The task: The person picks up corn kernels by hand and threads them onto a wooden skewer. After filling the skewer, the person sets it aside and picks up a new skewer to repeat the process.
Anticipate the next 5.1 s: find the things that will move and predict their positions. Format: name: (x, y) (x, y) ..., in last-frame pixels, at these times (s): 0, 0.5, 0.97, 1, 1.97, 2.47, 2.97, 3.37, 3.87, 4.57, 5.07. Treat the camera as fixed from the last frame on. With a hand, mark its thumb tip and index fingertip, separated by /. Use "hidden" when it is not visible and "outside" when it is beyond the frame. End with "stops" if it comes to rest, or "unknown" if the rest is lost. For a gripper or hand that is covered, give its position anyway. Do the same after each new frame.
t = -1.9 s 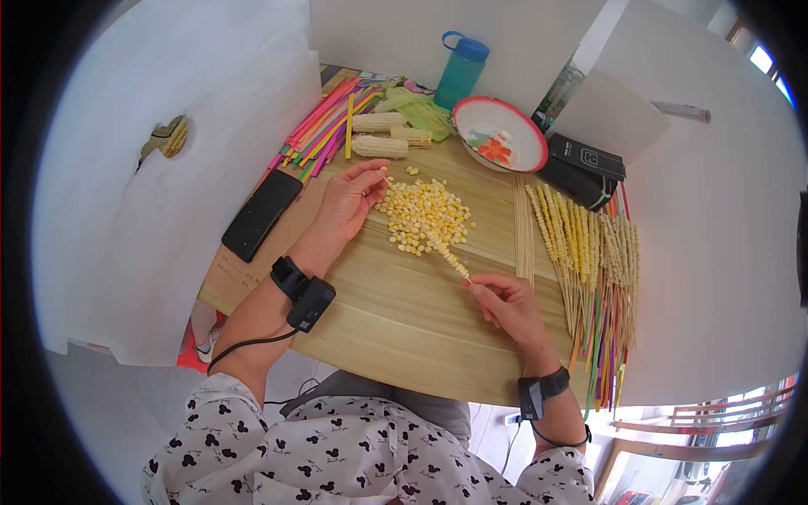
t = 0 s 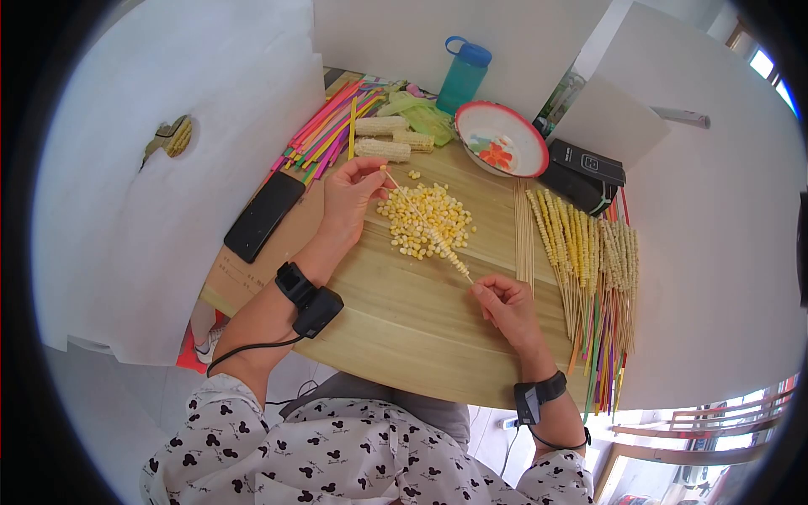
yellow corn kernel: (384, 168) (383, 168) (384, 168) (384, 168) (385, 170) (389, 173) (390, 175) (392, 176) (403, 186) (422, 202) (442, 223)
left hand: (384, 172)/(385, 163) (384, 172)/(385, 164) (385, 173)/(387, 165) (385, 173)/(387, 165) (387, 173)/(389, 165) (387, 177)/(391, 169) (389, 178)/(394, 169) (390, 180)/(395, 169) (400, 188)/(406, 179) (417, 206)/(425, 193) (434, 230)/(449, 218)

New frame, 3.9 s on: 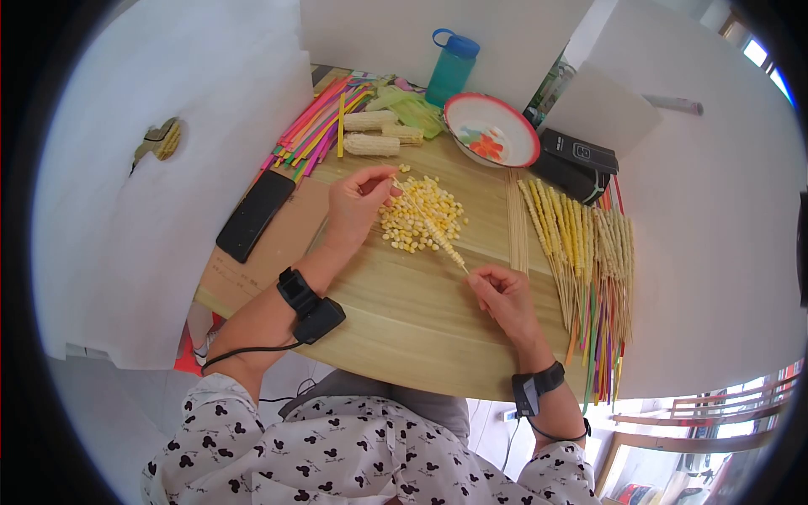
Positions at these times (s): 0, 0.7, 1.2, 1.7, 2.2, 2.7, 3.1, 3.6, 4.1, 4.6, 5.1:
wooden skewer partly threaded with corn: (443, 242) (448, 242) (452, 242) (458, 234) (479, 231) (485, 251) stops
yellow corn kernel: (393, 179) (412, 195) (433, 215) hidden hidden hidden hidden hidden hidden hidden hidden
left hand: (389, 181)/(395, 172) (407, 199)/(415, 186) (425, 223)/(439, 210) (418, 207)/(425, 191) (418, 203)/(426, 212) (378, 163)/(393, 165) (425, 144)/(435, 149) (514, 213)/(511, 214) (506, 220)/(504, 225) (430, 194)/(432, 195) (393, 176)/(393, 175)

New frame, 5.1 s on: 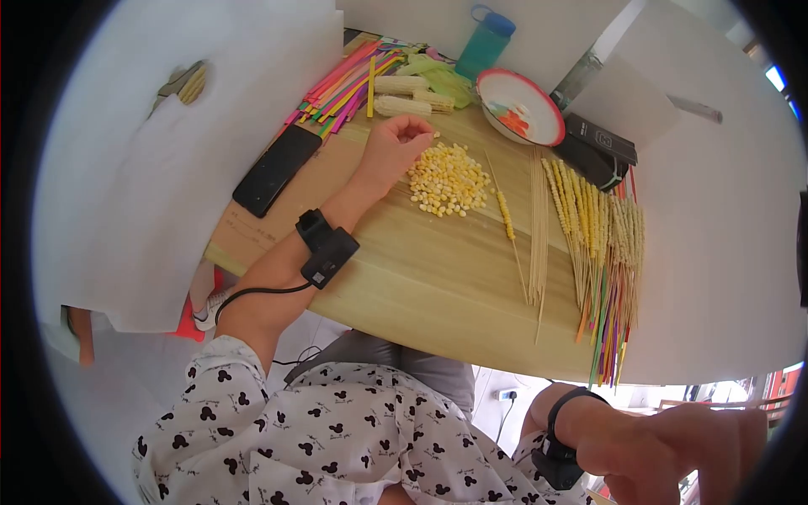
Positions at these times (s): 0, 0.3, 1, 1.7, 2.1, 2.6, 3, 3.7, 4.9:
wooden skewer partly threaded with corn: (508, 223) (508, 223) (508, 223) (508, 223) (508, 223) (506, 225) (511, 217) (501, 215) (481, 227)
yellow corn kernel: hidden hidden hidden hidden hidden hidden hidden (440, 143) (422, 129)
left hand: (432, 137)/(431, 137) (432, 145)/(431, 142) (434, 151)/(434, 148) (421, 137)/(422, 131) (415, 140)/(416, 137) (398, 143)/(398, 136) (442, 172)/(443, 164) (433, 142)/(434, 143) (414, 129)/(417, 126)

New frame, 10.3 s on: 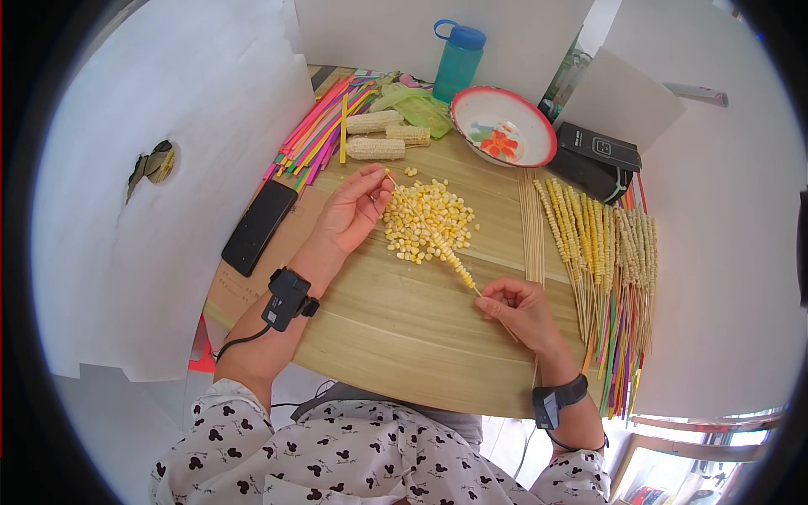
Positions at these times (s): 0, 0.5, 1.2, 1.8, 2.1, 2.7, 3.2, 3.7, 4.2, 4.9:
yellow corn kernel: (386, 172) (389, 172) (388, 172) (386, 172) (385, 174) (375, 168) (388, 174) (401, 187) stops
left hand: (375, 174)/(379, 168) (377, 175)/(381, 169) (377, 172)/(385, 168) (373, 172)/(385, 168) (371, 171)/(380, 166) (365, 167)/(374, 161) (374, 174)/(383, 165) (390, 184)/(398, 179) stops

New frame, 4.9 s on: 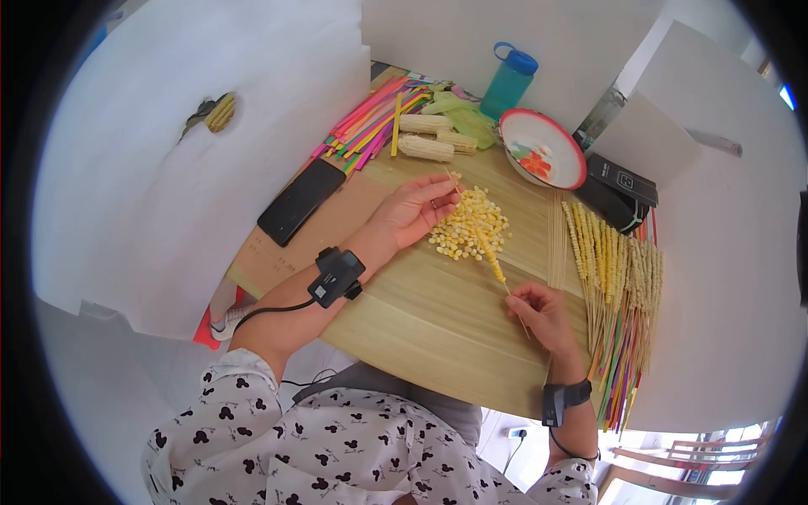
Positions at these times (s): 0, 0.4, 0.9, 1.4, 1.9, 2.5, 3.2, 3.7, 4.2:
wooden skewer partly threaded with corn: (492, 260) (493, 259) (495, 259) (494, 258) (496, 258) (497, 259) (497, 258) (498, 259) (515, 245)
yellow corn kernel: (457, 184) (466, 197) (476, 212) (480, 221) (483, 215) (484, 217) (484, 217) (485, 217) hidden
left hand: (446, 183)/(451, 180) (455, 194)/(461, 190) (468, 212)/(472, 207) (473, 219)/(478, 215) (475, 215)/(483, 213) (476, 215)/(486, 213) (475, 217)/(480, 213) (476, 217)/(479, 215) (470, 210)/(476, 212)
right hand: (510, 300)/(510, 300) (508, 300)/(509, 301) (509, 299)/(509, 299) (510, 298)/(510, 299) (512, 299)/(510, 300) (513, 299)/(511, 300) (514, 298)/(508, 301) (515, 298)/(510, 299) (525, 286)/(518, 286)

